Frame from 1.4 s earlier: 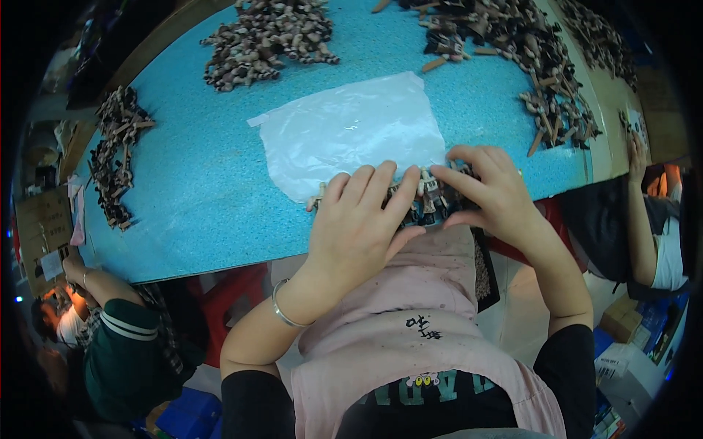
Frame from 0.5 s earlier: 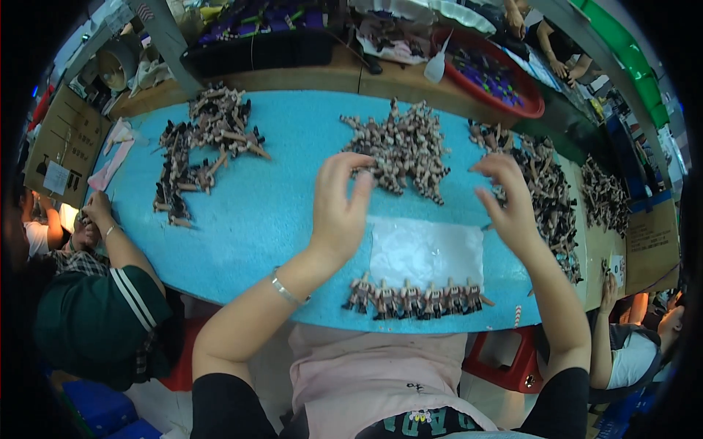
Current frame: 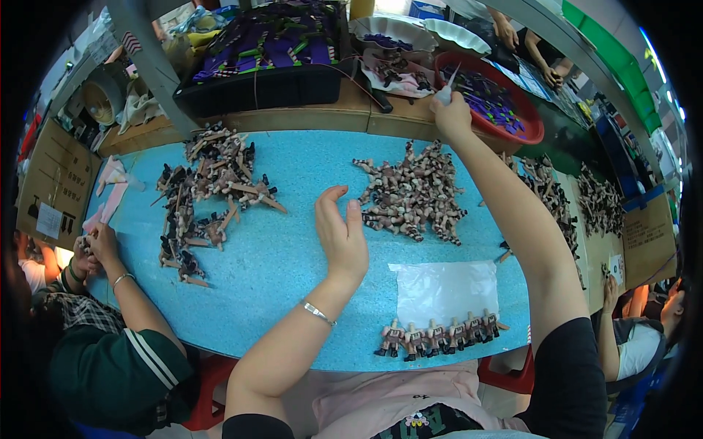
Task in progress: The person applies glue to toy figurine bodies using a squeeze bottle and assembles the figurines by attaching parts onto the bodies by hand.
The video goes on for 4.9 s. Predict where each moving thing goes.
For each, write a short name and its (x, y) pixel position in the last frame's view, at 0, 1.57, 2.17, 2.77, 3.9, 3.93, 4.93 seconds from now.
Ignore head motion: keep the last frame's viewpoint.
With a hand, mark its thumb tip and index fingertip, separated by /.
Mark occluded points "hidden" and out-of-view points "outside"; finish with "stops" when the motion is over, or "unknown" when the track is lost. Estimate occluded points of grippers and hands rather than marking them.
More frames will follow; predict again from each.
white squeeze glue bottle: (444, 95) (435, 357) (438, 356) (468, 354) (481, 354) (483, 354) (499, 348)
left hand: (355, 201)/(345, 190) (335, 179)/(331, 170) (333, 180)/(330, 169) (336, 181)/(334, 174) (327, 179)/(325, 168) (323, 178)/(324, 168) (314, 177)/(318, 167)
right hand: (429, 101)/(449, 97) (452, 354)/(459, 344) (450, 351)/(456, 343) (485, 351)/(490, 342) (478, 357)/(485, 349) (481, 357)/(488, 349) (493, 348)/(499, 343)

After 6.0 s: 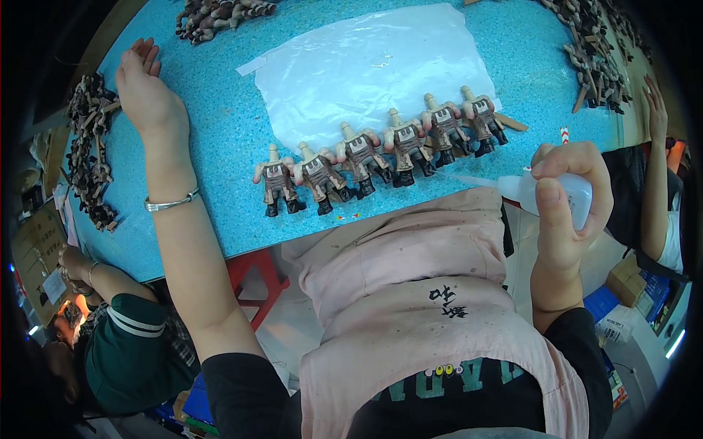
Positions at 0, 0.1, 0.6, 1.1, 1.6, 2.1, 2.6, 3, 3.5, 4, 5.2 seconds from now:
white squeeze glue bottle: (552, 195) (553, 196) (592, 190) (588, 183) (597, 189) (616, 183) (610, 182) (625, 131) hidden hidden hidden
left hand: (123, 56)/(144, 38) (124, 55)/(144, 38) (123, 56)/(141, 42) (123, 57)/(141, 43) (122, 59)/(140, 44) (121, 61)/(139, 45) (124, 58)/(143, 42) (137, 55)/(154, 42) (176, 29)/(182, 25) (179, 29)/(184, 25) (169, 28)/(180, 23)
right hand: (534, 183)/(543, 171) (534, 184)/(541, 171) (574, 174)/(578, 166) (564, 163)/(571, 158) (576, 171)/(581, 163) (602, 163)/(601, 161) (589, 163)/(592, 159) (622, 116)/(610, 109) unknown

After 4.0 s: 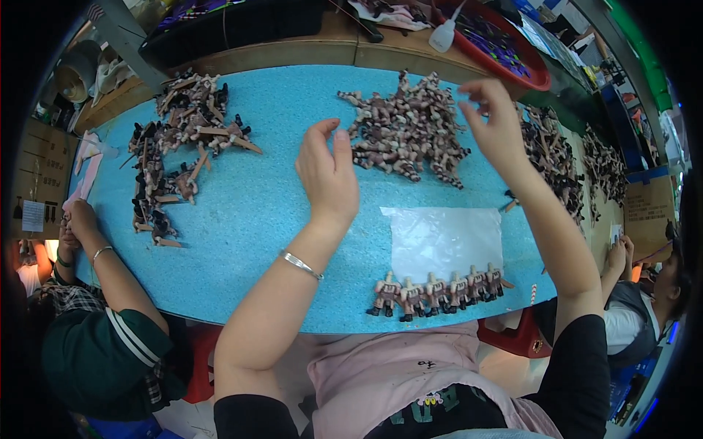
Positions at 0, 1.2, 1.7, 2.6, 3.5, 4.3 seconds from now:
brown-aproned figurine body: (387, 294) (387, 294) (387, 294) (322, 290) (405, 341) (403, 341)
small mauve and white figure: hidden (502, 199) (478, 232) (469, 324) (411, 349) (405, 350)
left hand: (344, 132)/(337, 124) (336, 122)/(332, 117) (332, 121)/(326, 115) (316, 318)/(325, 285) (400, 361)/(407, 320) (393, 347)/(398, 336)
right hand: (460, 105)/(465, 90) (495, 206)/(493, 188) (472, 237)/(474, 226) (480, 325)/(467, 315) (420, 357)/(417, 341) (415, 357)/(414, 342)

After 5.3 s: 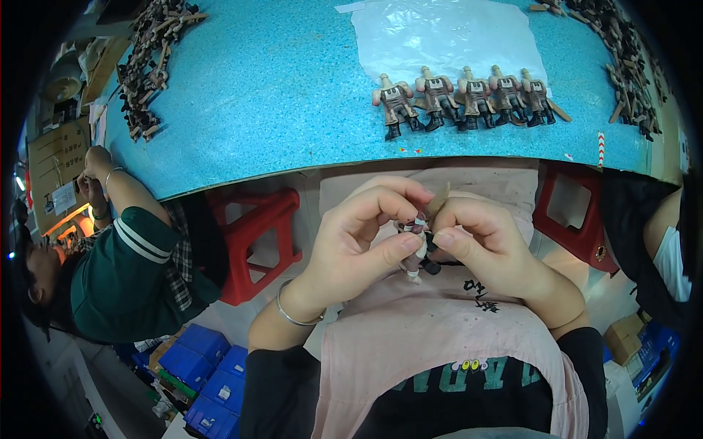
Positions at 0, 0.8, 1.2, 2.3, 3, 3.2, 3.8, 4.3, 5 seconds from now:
brown-aproned figurine body: (425, 239) (417, 219) (414, 212) (169, 86) stops
brown-aproned figurine body: (394, 104) (394, 104) (394, 104) (404, 110) (378, 160) (420, 180) stops
small mauve and white figure: (413, 248) (421, 237) (418, 225) hidden hidden hidden hidden hidden hidden
small mauve and white figure: outside outside outside (489, 20) (504, 105) (446, 183) (428, 196) stops
left hand: (417, 247)/(415, 223) (433, 269)/(433, 220) (429, 253)/(427, 211) (401, 156)/(398, 86) (373, 193)/(351, 125) (416, 218)/(411, 146) (420, 220)/(417, 156) (422, 223)/(419, 164) (410, 198)/(413, 166)
right hand: (434, 239)/(439, 242) (432, 244)/(422, 193) (436, 232)/(423, 186) (484, 32)/(478, 16) (517, 102)/(484, 93) (465, 191)/(446, 168) (443, 211)/(430, 182) stops

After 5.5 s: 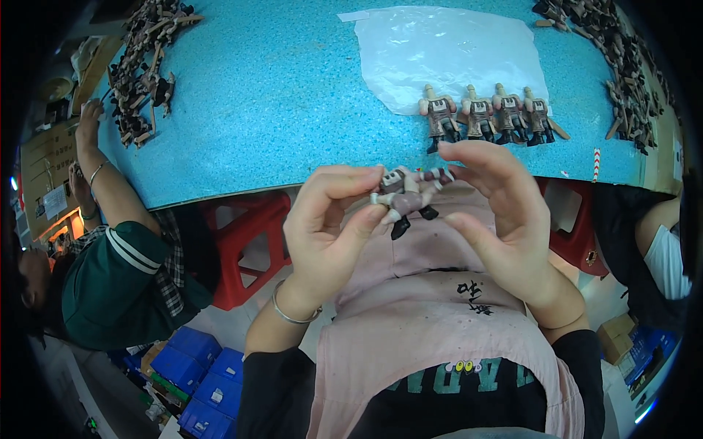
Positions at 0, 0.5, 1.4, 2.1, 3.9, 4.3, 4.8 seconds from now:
brown-aproned figurine body: (400, 192) (426, 245) (422, 231) (395, 191) (172, 96) stops
brown-aproned figurine body: (439, 116) (439, 116) (439, 116) (439, 116) (395, 161) (413, 189) (417, 186)
small mauve and white figure: (409, 201) (409, 243) (426, 248) (390, 216) hidden hidden hidden
small mauve and white figure: hidden hidden hidden hidden (489, 43) (506, 74) (429, 204)
left hand: (385, 211)/(378, 185) (398, 233)/(397, 216) (430, 283)/(434, 224) (406, 243)/(402, 196) (388, 197)/(381, 139) (406, 220)/(402, 154) (416, 221)/(415, 159)
right hand: (445, 218)/(446, 168) (445, 236)/(446, 261) (435, 257)/(436, 198) (453, 216)/(441, 170) (478, 46)/(476, 33) (511, 73)/(493, 65) (445, 218)/(429, 188)

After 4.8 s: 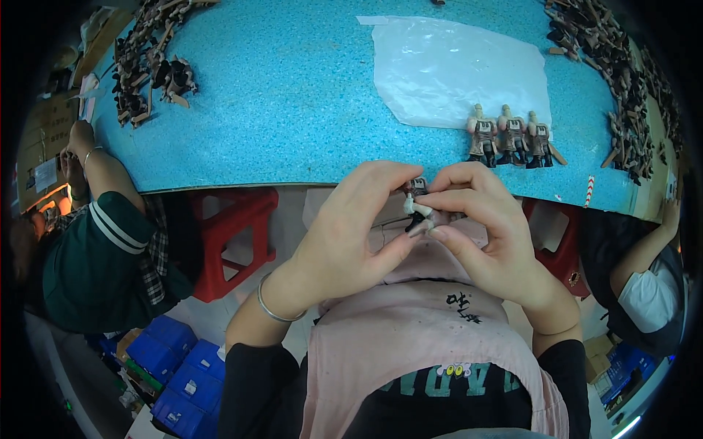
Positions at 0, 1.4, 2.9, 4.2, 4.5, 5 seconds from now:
brown-aproned figurine body: (417, 198) (410, 197) (424, 226) (185, 71) stops
brown-aproned figurine body: (482, 135) (482, 135) (482, 135) (482, 135) (481, 138) (469, 146)
small mauve and white figure: (426, 216) (412, 207) (429, 245) hidden hidden hidden
small mauve and white figure: hidden hidden hidden outside (506, 58) (519, 64)
left hand: (410, 232)/(417, 171) (382, 217)/(379, 185) (431, 280)/(435, 227) (376, 150)/(386, 105) (458, 185)/(481, 127) (442, 179)/(463, 128)
right hand: (440, 231)/(427, 201) (459, 221)/(482, 162) (434, 253)/(431, 206) outside (501, 62)/(499, 45) (506, 70)/(503, 55)

